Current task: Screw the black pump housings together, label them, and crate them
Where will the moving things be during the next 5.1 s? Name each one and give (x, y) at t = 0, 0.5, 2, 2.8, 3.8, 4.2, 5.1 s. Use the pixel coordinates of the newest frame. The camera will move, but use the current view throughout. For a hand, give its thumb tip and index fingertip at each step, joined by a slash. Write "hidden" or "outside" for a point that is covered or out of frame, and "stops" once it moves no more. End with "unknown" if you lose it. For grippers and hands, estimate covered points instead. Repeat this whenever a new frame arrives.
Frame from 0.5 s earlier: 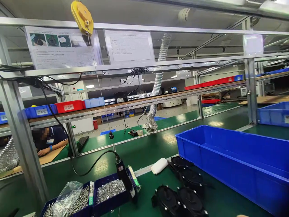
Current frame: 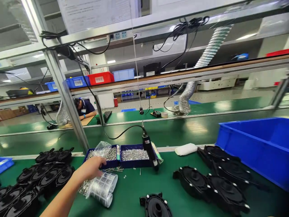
roll of silver labels: (104, 188) (105, 195) (110, 172) (109, 167) (112, 173) (107, 175) (112, 172)
small silver label: hidden hidden hidden (118, 137) (121, 130) stops
left hand: (99, 173)/(105, 166) (101, 196)/(112, 173) (106, 152)/(106, 158) (108, 150)/(109, 150) (110, 151)/(112, 147) (110, 152)/(111, 149) (114, 155)/(115, 152)

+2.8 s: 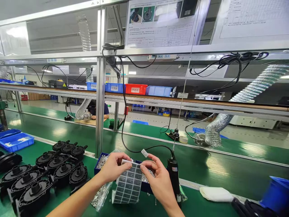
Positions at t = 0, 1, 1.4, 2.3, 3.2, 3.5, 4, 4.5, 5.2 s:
roll of silver labels: (128, 184) (133, 193) (128, 193) (135, 193) (129, 185) (121, 204) stops
small silver label: hidden hidden hidden hidden hidden hidden (202, 186) outside outside
small silver label: hidden (143, 153) hidden hidden (144, 153) (150, 150) (224, 180) outside outside
small silver label: (144, 153) (151, 147) (152, 147) (153, 146) (152, 147) (161, 146) (249, 190) outside outside
left hand: (132, 164)/(132, 164) (136, 166)/(135, 162) (135, 167)/(132, 163) (140, 173)/(137, 168) (136, 169)/(134, 170) (139, 179)/(138, 173) outside outside outside
right hand: (143, 164)/(145, 157) (144, 166)/(151, 150) (144, 173)/(145, 154) (148, 169)/(166, 150) (142, 168)/(154, 149) (147, 165)/(160, 147) (216, 216)/(246, 194) outside outside

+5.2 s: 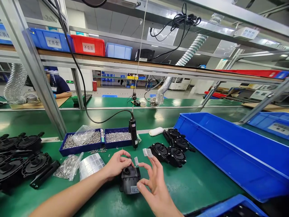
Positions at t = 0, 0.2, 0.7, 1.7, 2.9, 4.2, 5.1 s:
black pump housing: (130, 180) (130, 180) (130, 180) (122, 198) stops
black pump housing: (159, 151) (159, 151) (159, 151) (158, 153) (136, 172) (137, 175) (152, 188)
small silver label: (136, 161) (136, 161) (137, 160) hidden (141, 182) (142, 188) hidden
left hand: (134, 161)/(130, 157) (134, 161)/(130, 157) (134, 160)/(129, 158) (128, 212)/(138, 180) (132, 178)/(135, 151) (133, 188)/(136, 152) (152, 165)/(148, 150)
right hand: (141, 177)/(151, 157) (141, 177)/(151, 157) (141, 179)/(150, 158) (160, 145)/(171, 132) (145, 174)/(153, 152) (144, 158)/(153, 134) (180, 153)/(190, 141)

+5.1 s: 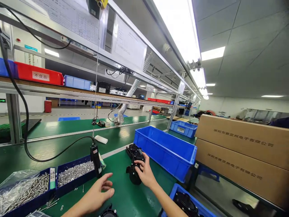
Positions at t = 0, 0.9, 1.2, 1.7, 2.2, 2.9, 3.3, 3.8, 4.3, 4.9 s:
black pump housing: (135, 173) (129, 190) (130, 191) stops
black pump housing: (138, 157) (138, 157) (138, 157) (138, 157) (138, 157) (138, 157) (138, 157) (142, 172) (143, 181) (138, 173)
small silver label: hidden (138, 194) (136, 196) (134, 197) (134, 198) (134, 201) (134, 203) hidden hidden hidden
small silver label: hidden (139, 169) (139, 170) (138, 172) (137, 174) (140, 163) (143, 164) (146, 166) (150, 168) (144, 176)
left hand: (115, 192)/(112, 176) (132, 194)/(124, 170) (132, 195)/(125, 170) (132, 194)/(125, 170) (131, 194)/(125, 171) (131, 195)/(124, 170) (132, 206)/(125, 165) (134, 177)/(128, 155) (146, 173)/(141, 160) (141, 164)/(138, 159)
right hand: (137, 168)/(141, 154) (139, 185)/(141, 171) (136, 189)/(140, 174) (136, 190)/(139, 175) (135, 194)/(138, 177) (138, 183)/(141, 164) (142, 151)/(143, 143) (141, 161)/(142, 151) (151, 164)/(152, 169) (147, 173)/(147, 179)

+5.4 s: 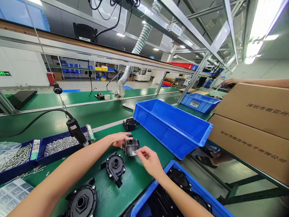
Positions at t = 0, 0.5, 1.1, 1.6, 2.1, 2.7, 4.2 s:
black pump housing: (131, 148) (132, 148) (140, 163) stops
black pump housing: (130, 124) (130, 124) (130, 124) (131, 124) (135, 136) (131, 139) (131, 141)
small silver label: hidden hidden hidden (143, 136) (149, 138) (135, 139) hidden
left hand: (134, 139)/(132, 134) (135, 140)/(132, 133) (131, 145)/(137, 134) (133, 124)/(133, 118) (136, 127)/(136, 127) (132, 133)/(135, 128) (128, 140)/(127, 134)
right hand: (136, 151)/(137, 156) (134, 153)/(139, 142) (146, 137)/(144, 137) (146, 136)/(145, 140) (151, 136)/(152, 141) (137, 136)/(139, 142) (137, 145)/(135, 137)

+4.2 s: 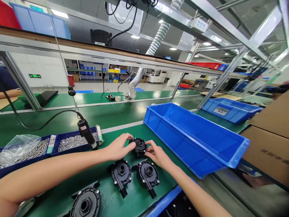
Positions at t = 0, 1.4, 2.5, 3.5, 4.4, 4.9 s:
black pump housing: (121, 172) (114, 167) (114, 167) (114, 168) (114, 168) (117, 178)
black pump housing: (140, 147) (133, 148) stops
left hand: (136, 147)/(136, 140) (116, 155)/(117, 155) (116, 156)/(116, 155) (116, 157)/(116, 156) (116, 157)/(116, 156) (117, 163)/(115, 160)
right hand: (146, 153)/(145, 143) (118, 175)/(116, 178) (120, 178)/(117, 171) (120, 177)/(118, 174) (121, 179)/(117, 171) (121, 174)/(122, 181)

